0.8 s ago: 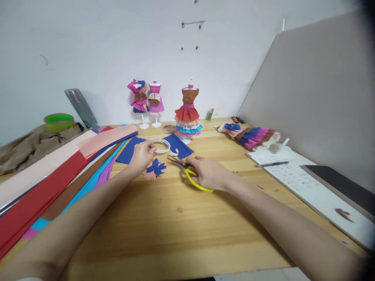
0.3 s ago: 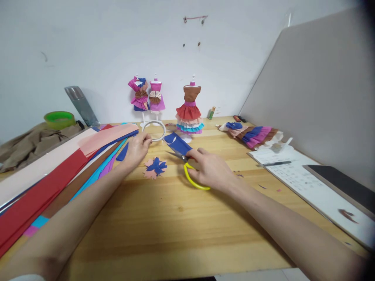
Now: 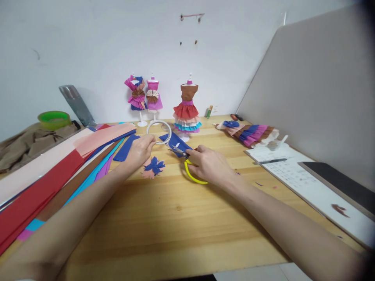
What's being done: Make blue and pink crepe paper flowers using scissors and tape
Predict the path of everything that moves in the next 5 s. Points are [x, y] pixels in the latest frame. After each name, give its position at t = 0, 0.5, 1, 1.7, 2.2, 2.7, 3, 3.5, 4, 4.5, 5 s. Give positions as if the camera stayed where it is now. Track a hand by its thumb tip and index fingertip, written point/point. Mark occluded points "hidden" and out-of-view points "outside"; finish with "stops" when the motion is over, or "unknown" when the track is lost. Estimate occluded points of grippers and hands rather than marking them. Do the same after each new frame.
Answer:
scissors with yellow and red handles: [189, 162] [191, 163] [190, 169] [199, 183] stops
thin white tape roll: [159, 132] [165, 137] [157, 145] [156, 146] stops
small piece of tape: [177, 145] hidden hidden [172, 147] [182, 160] [182, 165] [182, 168] [185, 169] [184, 164] [183, 164] [186, 166]
left hand: [153, 142]/[155, 145] [157, 146]/[159, 151] [156, 145]/[151, 148] [169, 147]/[166, 149] [181, 160]/[178, 162] [183, 164]/[181, 167] [183, 169]/[181, 172] [188, 173]/[184, 177] [186, 168]/[185, 165] [182, 166]/[184, 170] [184, 168]/[182, 174]
right hand: [192, 162]/[189, 154] [194, 163]/[195, 163] [195, 168]/[195, 167] [190, 158]/[190, 157] [185, 161]/[186, 165] [185, 163]/[186, 168] [186, 167]/[183, 172] [188, 167]/[191, 172] [186, 162]/[187, 169] [186, 165]/[182, 168] [185, 169]/[182, 160]

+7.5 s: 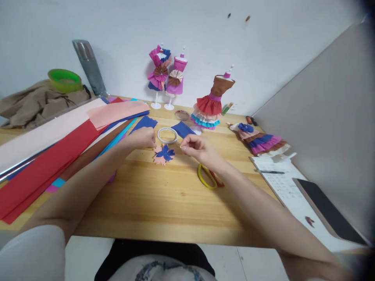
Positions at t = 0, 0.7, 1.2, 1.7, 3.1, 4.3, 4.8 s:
blue and pink crepe paper flower: [163, 155] [162, 153] [175, 137] [178, 130] [179, 139] stops
left hand: [153, 147]/[153, 147] [156, 147]/[155, 146] [172, 140]/[175, 143] [182, 129]/[181, 134] [181, 137]/[180, 140] [184, 137]/[181, 141] [185, 136]/[178, 141]
right hand: [179, 150]/[183, 149] [168, 147]/[173, 148] [188, 129]/[190, 133] [194, 127]/[194, 132] [187, 136]/[186, 141] [191, 147]/[183, 142] [182, 145]/[182, 142]

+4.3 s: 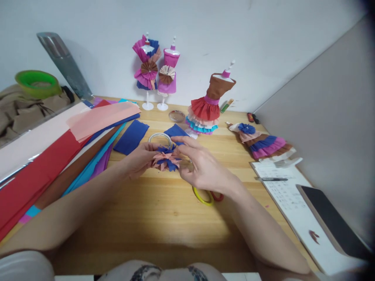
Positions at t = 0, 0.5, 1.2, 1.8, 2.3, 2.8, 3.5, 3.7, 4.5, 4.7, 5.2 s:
blue and pink crepe paper flower: [166, 158] [166, 158] [167, 158] [165, 158] [169, 154] [182, 163] [183, 166] [183, 154] [171, 149] [169, 149] [167, 149]
left hand: [173, 157]/[171, 158] [174, 155]/[168, 158] [171, 159]/[169, 160] [176, 156]/[169, 162] [172, 154]/[168, 148] [159, 139]/[164, 145] [178, 199]/[190, 157] [181, 189]/[183, 154] [176, 157]/[177, 145] [171, 154]/[175, 146] [169, 152]/[172, 147]
right hand: [182, 165]/[173, 160] [172, 165]/[171, 160] [171, 160]/[172, 159] [170, 156]/[173, 159] [174, 153]/[171, 157] [179, 164]/[184, 166] [188, 168]/[185, 169] [187, 158]/[183, 159] [174, 151]/[173, 154] [173, 150]/[168, 154] [174, 147]/[166, 162]

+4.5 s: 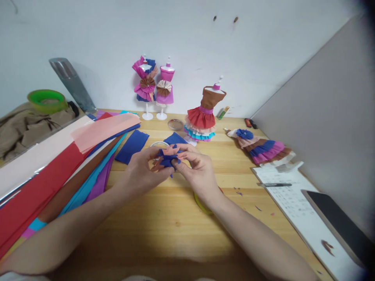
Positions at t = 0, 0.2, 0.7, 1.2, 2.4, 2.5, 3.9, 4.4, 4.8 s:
blue and pink crepe paper flower: [169, 158] [168, 158] [166, 158] [164, 158] [162, 155] [164, 159] [167, 160] [161, 158] [164, 155]
left hand: [174, 166]/[175, 153] [170, 163]/[174, 155] [168, 161]/[171, 156] [163, 159]/[170, 157] [170, 160]/[171, 160] [167, 161]/[172, 160] [174, 161]/[169, 160] [162, 155]/[163, 151] [173, 160]/[169, 147]
right hand: [172, 160]/[172, 163] [171, 159]/[166, 163] [171, 156]/[165, 170] [176, 153]/[164, 160] [179, 154]/[173, 143] [163, 171]/[168, 134] [167, 161]/[168, 154] [166, 163]/[166, 146] [168, 158]/[176, 158]

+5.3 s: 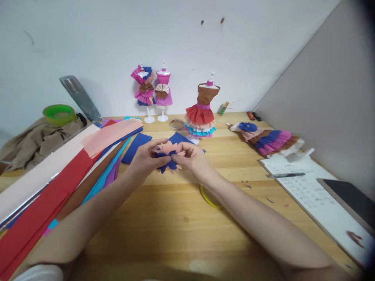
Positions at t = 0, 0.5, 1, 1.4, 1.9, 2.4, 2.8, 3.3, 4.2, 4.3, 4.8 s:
left hand: [174, 157]/[169, 141] [175, 152]/[173, 155] [171, 149]/[164, 158] [176, 155]/[169, 156] [174, 154]/[171, 153] [173, 155]/[170, 150] [172, 156]/[170, 149] [168, 150]/[165, 144] [167, 152]/[164, 142] [167, 152]/[164, 140] [168, 154]/[167, 140]
right hand: [167, 156]/[174, 155] [167, 159]/[168, 159] [166, 158]/[168, 160] [170, 159]/[170, 158] [169, 161]/[171, 159] [169, 161]/[170, 158] [170, 161]/[172, 157] [172, 157]/[173, 153] [181, 151]/[176, 157] [175, 153]/[179, 160] [169, 157]/[177, 164]

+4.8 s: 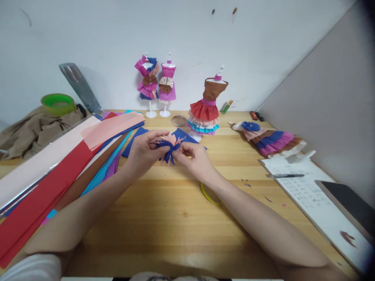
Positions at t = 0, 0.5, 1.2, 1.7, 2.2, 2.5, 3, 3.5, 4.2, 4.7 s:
blue and pink crepe paper flower: [169, 148] [170, 148] [169, 152] [171, 155] [172, 153] [175, 155] [176, 150] [177, 150] [175, 156] [176, 157]
left hand: [172, 148]/[170, 134] [176, 148]/[172, 144] [180, 151]/[167, 154] [174, 161]/[173, 154] [178, 161]/[176, 150] [178, 161]/[170, 134] [181, 161]/[178, 139] [180, 159]/[179, 142] [181, 157]/[178, 158] [180, 157]/[179, 157]
right hand: [171, 152]/[179, 159] [173, 152]/[180, 156] [175, 153]/[180, 157] [176, 153]/[182, 155] [170, 159]/[170, 150] [170, 161]/[177, 158] [174, 152]/[180, 151] [174, 151]/[181, 149] [173, 156]/[178, 152] [184, 154]/[183, 143]

